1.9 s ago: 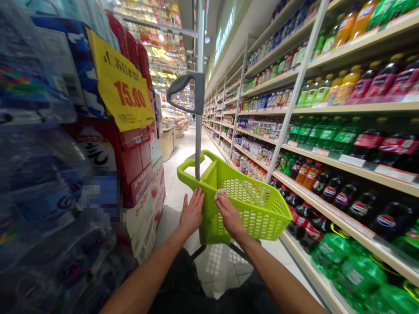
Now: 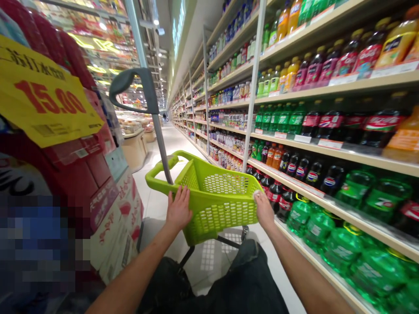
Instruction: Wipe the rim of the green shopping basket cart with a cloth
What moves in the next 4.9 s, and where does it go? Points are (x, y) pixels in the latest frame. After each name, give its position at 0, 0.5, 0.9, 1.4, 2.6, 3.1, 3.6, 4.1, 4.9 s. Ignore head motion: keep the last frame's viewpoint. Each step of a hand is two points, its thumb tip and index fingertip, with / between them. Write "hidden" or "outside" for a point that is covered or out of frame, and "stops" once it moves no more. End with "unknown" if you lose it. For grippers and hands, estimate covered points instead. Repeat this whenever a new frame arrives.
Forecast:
green shopping basket cart: (209, 201) (212, 200) (214, 199) (216, 196) (211, 191) (202, 199) stops
small whitish cloth: (257, 194) (265, 198) (238, 192) (197, 188) (209, 183) (224, 180) (224, 179) (214, 180) (169, 184)
left hand: (188, 208)/(190, 189) (194, 210)/(193, 190) (202, 213)/(200, 193) (176, 198)/(177, 182) (196, 200)/(193, 182) (186, 198)/(186, 177) (192, 202)/(194, 182) (217, 185)/(214, 177) (172, 190)/(175, 181)
right hand: (254, 203)/(246, 194) (261, 205)/(254, 193) (240, 207)/(231, 194) (201, 209)/(191, 199) (216, 193)/(205, 185) (229, 194)/(216, 184) (224, 187)/(213, 178) (216, 197)/(214, 175) (225, 192)/(221, 180)

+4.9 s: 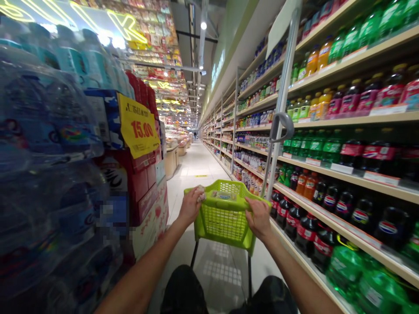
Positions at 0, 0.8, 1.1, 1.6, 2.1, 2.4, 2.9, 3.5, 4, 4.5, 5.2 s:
small whitish cloth: (200, 194) (197, 189) (235, 195) (241, 195) (232, 192) (239, 198) (223, 194) (208, 191) (231, 198) (262, 196) (262, 166)
left hand: (202, 201)/(205, 193) (196, 194)/(197, 188) (228, 200)/(234, 194) (234, 200)/(241, 196) (229, 199)/(236, 194) (231, 203)/(239, 199) (214, 202)/(221, 196) (209, 200)/(214, 192) (232, 211)/(232, 191) (223, 212)/(223, 194) (217, 207)/(218, 195)
right hand: (248, 211)/(245, 199) (251, 210)/(248, 200) (250, 211)/(247, 200) (252, 211)/(250, 199) (253, 210)/(254, 195) (251, 211)/(252, 195) (243, 209)/(243, 195) (246, 213)/(243, 199) (228, 205)/(229, 192) (263, 198)/(258, 198) (262, 175)/(258, 168)

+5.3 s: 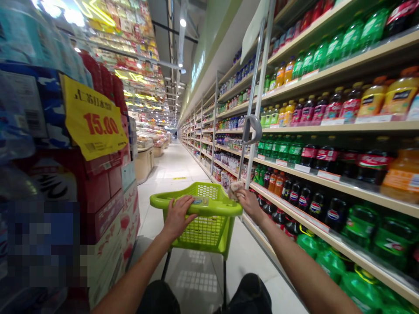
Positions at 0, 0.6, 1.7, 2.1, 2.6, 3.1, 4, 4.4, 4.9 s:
small whitish cloth: (236, 190) (250, 199) (237, 208) (213, 202) (215, 203) (218, 200) (219, 198) (213, 204) (224, 207)
left hand: (194, 212)/(195, 200) (196, 212)/(196, 199) (194, 213)/(193, 200) (187, 211)/(184, 200) (187, 212)/(184, 203) (189, 213)/(184, 206) (202, 222)/(198, 205) (211, 217)/(207, 201) (222, 213)/(224, 205)
right hand: (239, 193)/(235, 192) (248, 194)/(247, 192) (235, 197)/(231, 197) (215, 199)/(210, 194) (216, 199)/(212, 194) (218, 198)/(216, 192) (221, 202)/(215, 199) (215, 206)/(211, 202) (244, 201)/(244, 190)

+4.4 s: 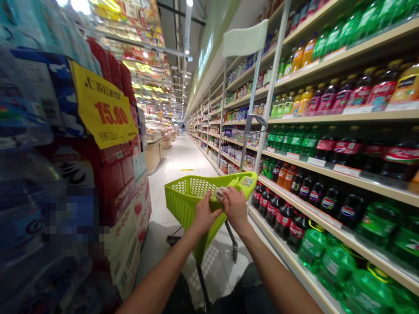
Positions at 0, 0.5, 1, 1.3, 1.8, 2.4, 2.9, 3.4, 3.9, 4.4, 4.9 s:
green shopping basket cart: (203, 206) (207, 202) (208, 202) (207, 202) (212, 207) (223, 212) (221, 212) (220, 210) (221, 209) (219, 209) (218, 207)
small whitish cloth: (221, 194) (232, 198) (209, 196) (232, 195) (231, 199) (178, 205) (183, 205) (196, 206) (212, 205) (282, 189) (276, 188)
left hand: (219, 207)/(214, 191) (230, 203)/(232, 196) (214, 204)/(217, 196) (226, 205)/(230, 198) (226, 205)/(232, 200) (182, 213)/(188, 205) (181, 213)/(188, 204) (190, 213)/(197, 204) (208, 214)/(214, 203) (204, 220)/(206, 204) (203, 220)/(206, 204)
right hand: (223, 197)/(218, 193) (253, 193)/(252, 182) (254, 195)/(253, 183) (244, 194)/(242, 184) (266, 196)/(262, 193) (236, 212)/(233, 205) (234, 214)/(231, 206) (237, 214)/(232, 206) (231, 215)/(230, 204) (278, 200)/(277, 189) (272, 207)/(268, 197)

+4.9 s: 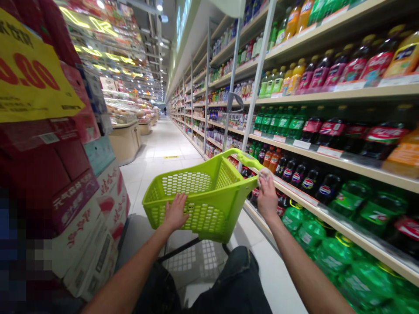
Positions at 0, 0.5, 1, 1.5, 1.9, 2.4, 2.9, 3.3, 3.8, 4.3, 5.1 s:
green shopping basket cart: (202, 199) (203, 200) (205, 200) (210, 201) (208, 201) (208, 199) (207, 198) (207, 198) (204, 196) stops
small whitish cloth: (264, 175) (235, 184) (213, 195) (179, 215) (157, 222) (188, 233) (201, 221) (215, 219) (243, 189) (272, 173) (250, 174)
left hand: (185, 215)/(188, 197) (183, 218)/(188, 199) (172, 220)/(176, 200) (149, 224)/(159, 205) (144, 219)/(148, 196) (158, 220)/(170, 204) (176, 219)/(188, 201) (187, 217)/(198, 200) (201, 215)/(209, 196) (201, 215)/(207, 195) (189, 218)/(193, 196)
right hand: (259, 195)/(255, 185) (240, 202)/(232, 192) (220, 210)/(210, 202) (184, 224)/(176, 220) (159, 232)/(155, 227) (193, 232)/(186, 230) (206, 227)/(199, 222) (222, 222)/(213, 218) (247, 209)/(239, 201) (268, 193)/(261, 181) (246, 189)/(238, 179)

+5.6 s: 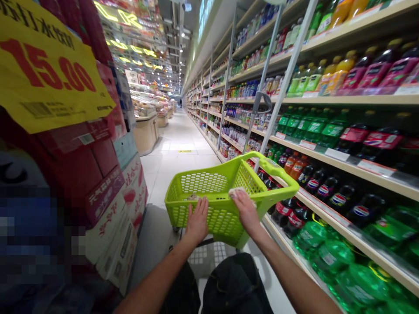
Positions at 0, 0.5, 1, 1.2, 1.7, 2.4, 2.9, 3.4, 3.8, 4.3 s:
green shopping basket cart: (226, 197) (227, 191) (228, 186) (229, 184) (229, 182) (228, 182) (226, 184) (221, 184) (217, 183) (214, 183)
small whitish cloth: (236, 193) (211, 195) (204, 194) (221, 188) (214, 208) (227, 205) (217, 202) (216, 224) (223, 223) (234, 214)
left hand: (202, 224)/(207, 202) (190, 219)/(194, 199) (185, 219)/(188, 200) (182, 218)/(186, 200) (195, 217)/(206, 203) (205, 209)/(211, 202) (202, 214)/(210, 202) (200, 215)/(210, 203) (207, 216)/(215, 202) (206, 218)/(212, 203)
right hand: (243, 203)/(235, 194) (220, 202)/(211, 196) (213, 203)/(204, 196) (225, 200)/(216, 191) (217, 224)/(210, 215) (231, 216)/(223, 209) (221, 215)/(214, 205) (220, 231)/(210, 222) (232, 226)/(223, 219) (242, 220)/(235, 212)

